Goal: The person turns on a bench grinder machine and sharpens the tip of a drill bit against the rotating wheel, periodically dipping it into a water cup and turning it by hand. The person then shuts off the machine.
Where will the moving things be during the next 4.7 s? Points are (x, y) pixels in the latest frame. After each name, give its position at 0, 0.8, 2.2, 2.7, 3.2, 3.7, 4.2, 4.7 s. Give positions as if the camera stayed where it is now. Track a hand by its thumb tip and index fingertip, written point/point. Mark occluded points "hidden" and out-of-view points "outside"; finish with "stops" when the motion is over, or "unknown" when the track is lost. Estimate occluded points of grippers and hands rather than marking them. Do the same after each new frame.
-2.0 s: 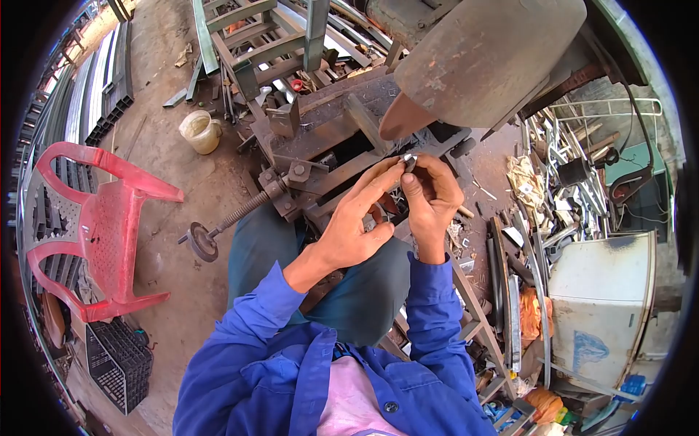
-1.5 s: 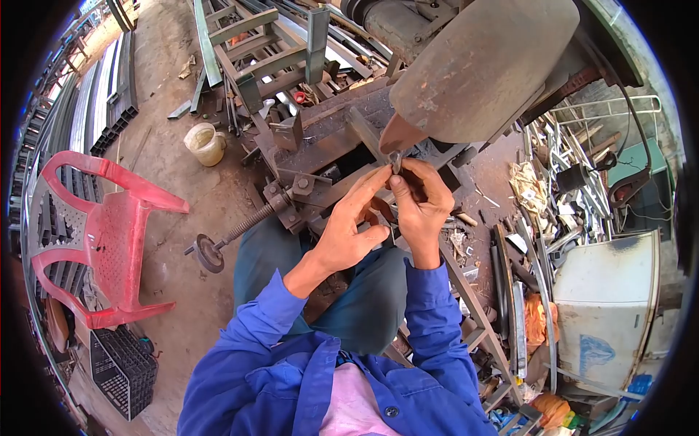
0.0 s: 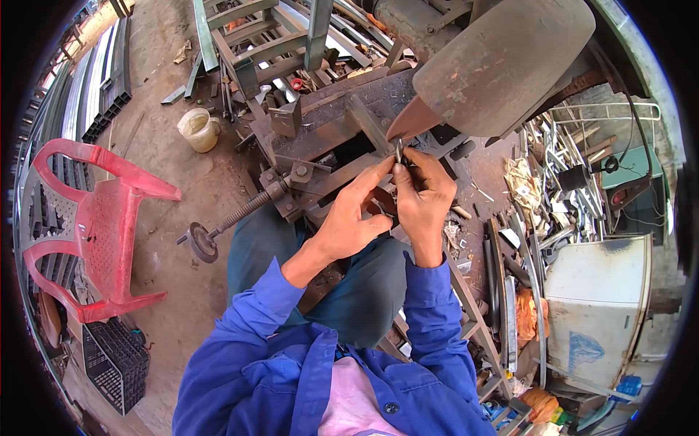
steel drill bit: (399, 154) (410, 185) (400, 151) (399, 154) (399, 155) (400, 156) (407, 208) (410, 192)
left hand: (386, 222)/(395, 157) (385, 238)/(406, 187) (386, 223)/(395, 153) (384, 220)/(394, 158) (384, 216)/(396, 160) (387, 215)/(398, 162) (390, 230)/(395, 205) (399, 223)/(400, 202)
right hand: (400, 167)/(403, 151) (406, 193)/(414, 180) (401, 166)/(405, 148) (402, 167)/(406, 149) (401, 167)/(405, 152) (404, 166)/(407, 154) (413, 221)/(411, 196) (407, 205)/(416, 185)

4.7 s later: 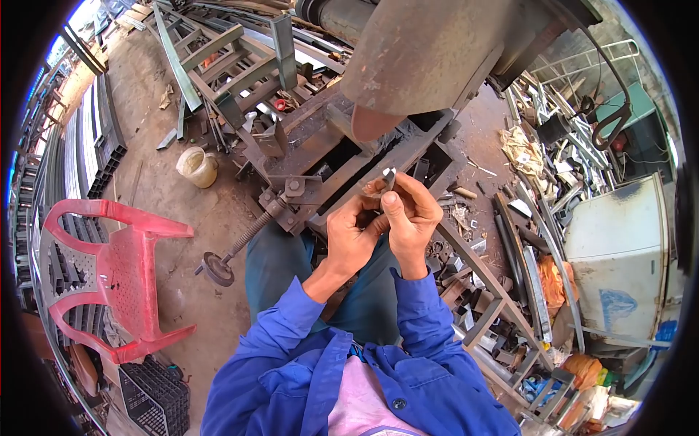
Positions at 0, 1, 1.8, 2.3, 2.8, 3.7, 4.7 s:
steel drill bit: (388, 182) (373, 142) stops
left hand: (386, 213)/(383, 194) (379, 200)/(382, 185) (380, 209)/(387, 190) stops
right hand: (384, 194)/(389, 174) (372, 152)/(371, 141) (374, 154)/(377, 143) (376, 155)/(378, 144) stops

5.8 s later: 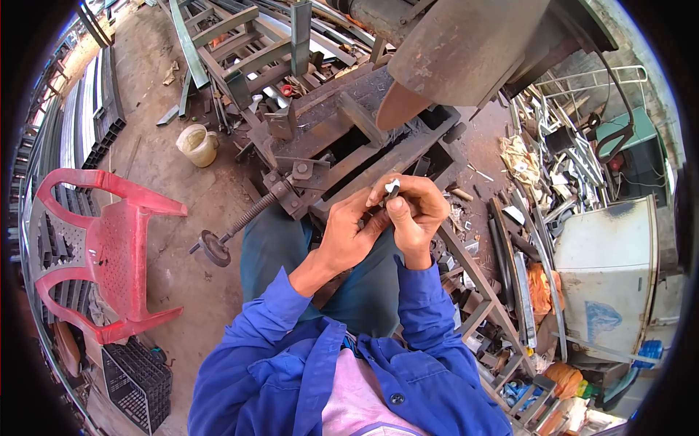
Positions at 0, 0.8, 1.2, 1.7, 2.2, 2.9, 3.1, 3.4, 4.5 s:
steel drill bit: (391, 191) (401, 194) (408, 160) (394, 132) stops
left hand: (389, 213)/(389, 198) (393, 208)/(393, 188) (395, 197)/(395, 160) (387, 182)/(389, 148) (389, 180)/(392, 156) (392, 191)/(400, 173) (392, 192)/(398, 180) (392, 195)/(397, 183) (390, 185)/(397, 173)
right hand: (390, 200)/(390, 182) (392, 205)/(398, 181) (403, 172)/(407, 155) (395, 141)/(394, 135) stops

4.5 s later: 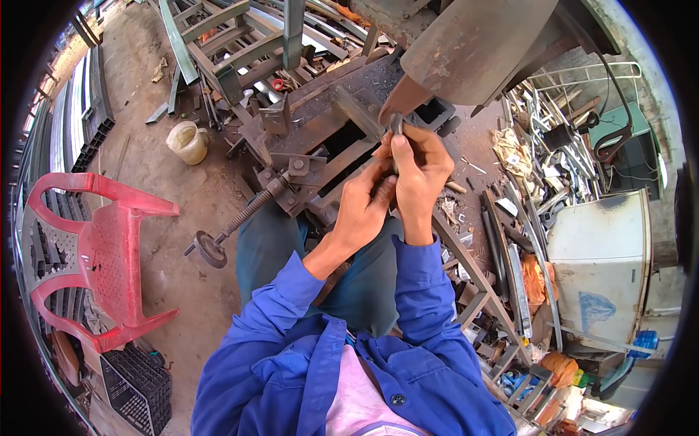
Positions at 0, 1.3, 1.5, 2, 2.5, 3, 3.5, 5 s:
steel drill bit: (396, 128) (409, 148) (404, 136) (394, 127) (393, 129) (392, 131) (392, 133) (406, 160)
left hand: (393, 182)/(398, 169) (394, 197)/(396, 180) (390, 189)/(393, 175) (382, 186)/(390, 167) (386, 187)/(395, 169) (388, 193)/(393, 178) (385, 196)/(394, 175) (385, 198)/(383, 185)
right hand: (398, 136)/(395, 130) (407, 161)/(416, 149) (401, 148)/(407, 136) (393, 137)/(396, 129) (391, 141)/(396, 134) (391, 144)/(398, 135) (391, 144)/(397, 137) (403, 172)/(406, 156)

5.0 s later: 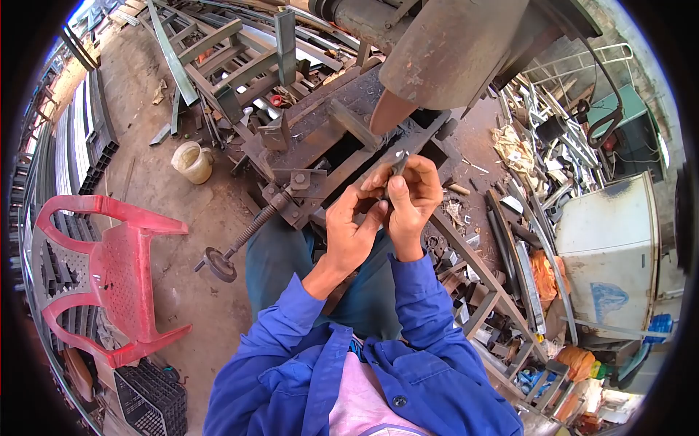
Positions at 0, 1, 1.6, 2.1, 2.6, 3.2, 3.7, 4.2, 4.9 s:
steel drill bit: (399, 167) (378, 222) (305, 240) (342, 222) (399, 145) (387, 133) (390, 135) (390, 136) (393, 188)
left hand: (382, 205)/(379, 193) (385, 229)/(373, 218) (317, 245)/(308, 233) (336, 238)/(333, 215) (370, 240)/(372, 225) (361, 270)/(363, 260) (353, 269)/(356, 258) stops
right hand: (395, 179)/(397, 163) (375, 231)/(387, 217) (295, 255)/(309, 239) (327, 235)/(341, 215) (400, 155)/(400, 146) (385, 142)/(389, 138) (390, 145)/(395, 141) (390, 145)/(396, 143) (401, 202)/(393, 185)

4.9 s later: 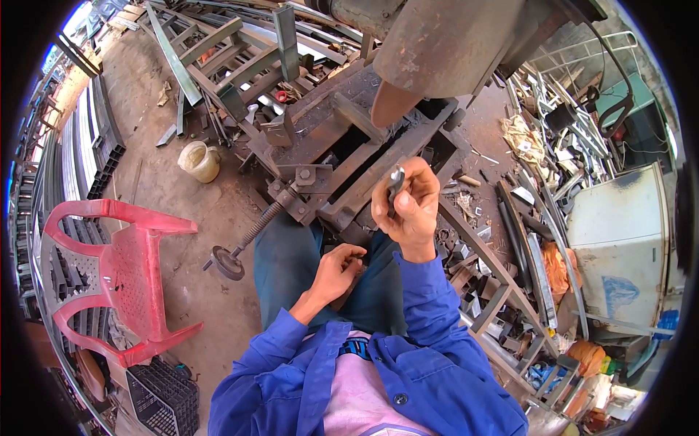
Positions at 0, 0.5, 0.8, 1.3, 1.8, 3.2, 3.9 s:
steel drill bit: (395, 182) (393, 230) (392, 241) (391, 258) (378, 267) hidden hidden
left hand: (357, 263)/(362, 252) (364, 246)/(367, 233) (378, 253)/(373, 239) (384, 261)/(374, 233) (367, 262)/(362, 242) (191, 157)/(191, 156) (157, 105)/(154, 111)
right hand: (404, 197)/(396, 179) (387, 251)/(396, 223) (389, 262)/(398, 231) (398, 273)/(388, 253) (384, 280)/(366, 263) (220, 216)/(217, 198) (214, 222)/(220, 200)

